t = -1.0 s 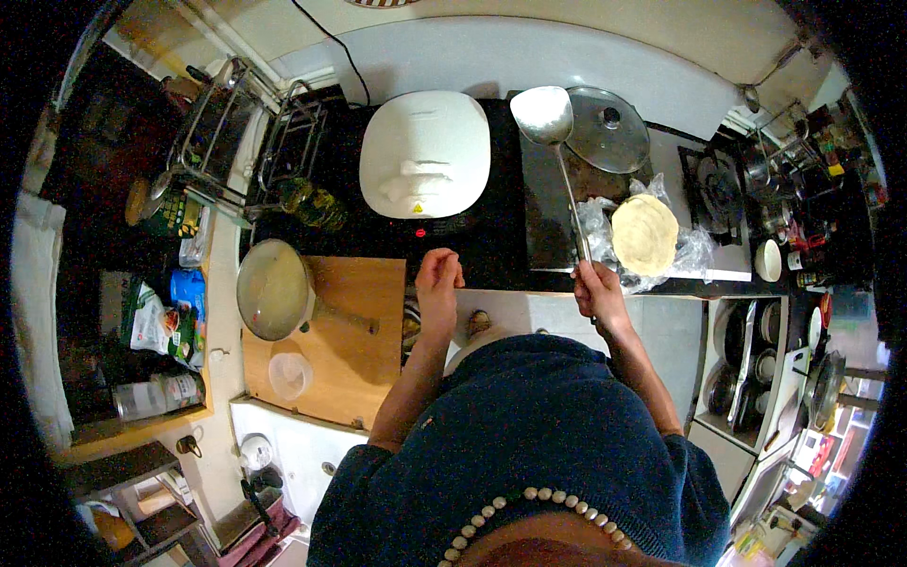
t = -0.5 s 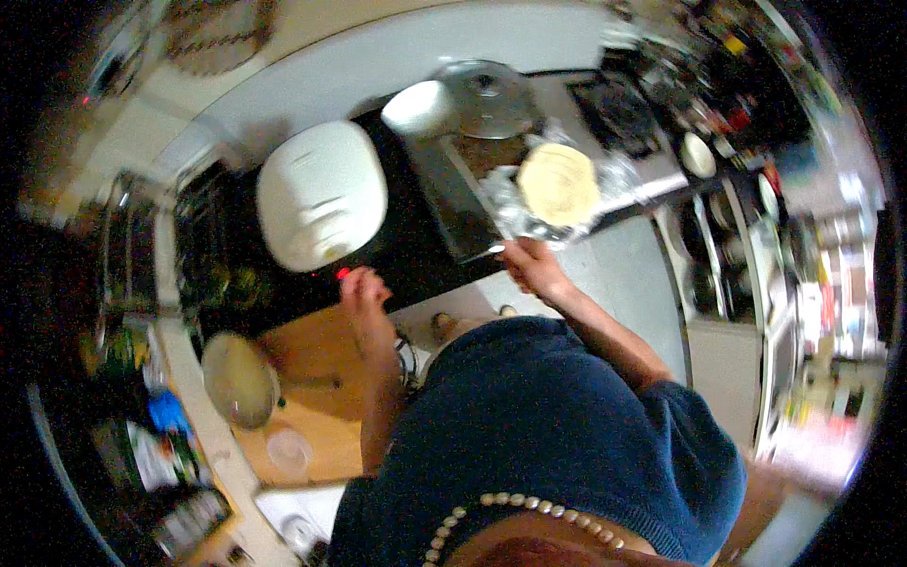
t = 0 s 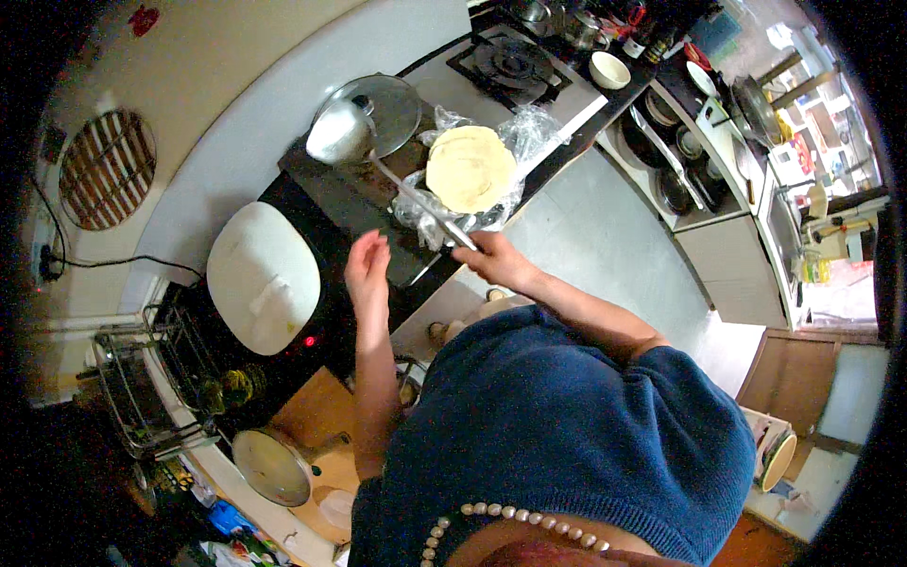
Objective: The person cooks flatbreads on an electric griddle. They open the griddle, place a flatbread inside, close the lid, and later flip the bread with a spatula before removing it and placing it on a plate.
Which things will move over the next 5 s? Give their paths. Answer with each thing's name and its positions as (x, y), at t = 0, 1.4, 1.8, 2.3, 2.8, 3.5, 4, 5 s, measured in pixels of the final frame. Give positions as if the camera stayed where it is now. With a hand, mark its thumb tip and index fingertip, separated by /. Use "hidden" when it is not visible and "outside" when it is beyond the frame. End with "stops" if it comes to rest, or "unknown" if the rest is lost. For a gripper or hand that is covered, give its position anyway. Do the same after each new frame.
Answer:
long-handled metal spatula: (378, 166) (532, 121) (543, 118) (541, 119) (536, 118) (534, 115) (540, 114) (544, 114)
round pale flatbread: (469, 169) (425, 166) (450, 171) (455, 172) (451, 166) (452, 125) (478, 168) (466, 174)
left hand: (385, 246)/(378, 232) (402, 192)/(392, 171) (429, 180)/(416, 165) (429, 186)/(420, 174) (429, 181)/(413, 171) (420, 143)/(404, 131) (439, 209)/(452, 180) (442, 178)/(430, 166)
right hand: (457, 252)/(464, 257) (551, 206)/(554, 219) (556, 205)/(559, 219) (556, 204)/(558, 217) (553, 200)/(556, 213) (553, 197)/(556, 210) (558, 197)/(560, 209) (561, 197)/(564, 209)

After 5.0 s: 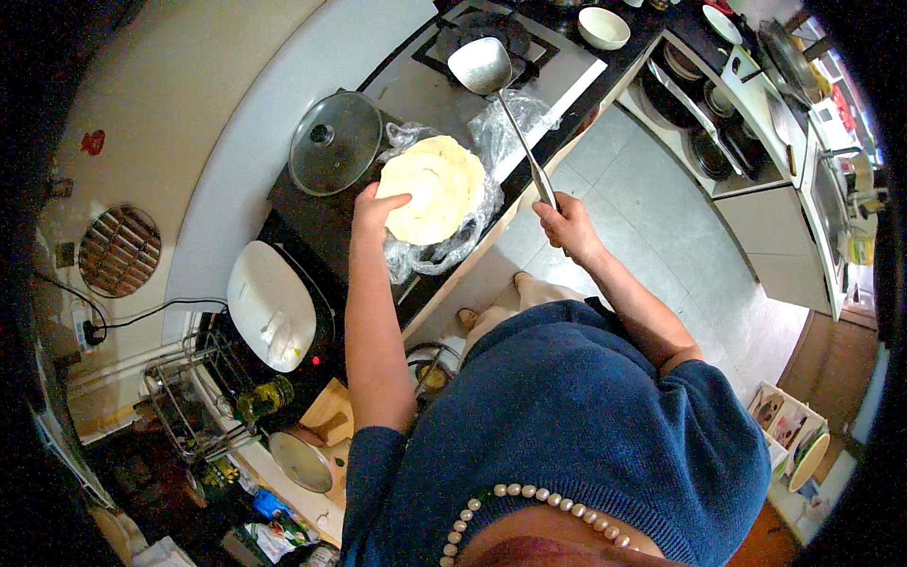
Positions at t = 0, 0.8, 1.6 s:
left hand: (410, 197)/(400, 183) (419, 231)/(411, 197) (399, 200)/(389, 189)

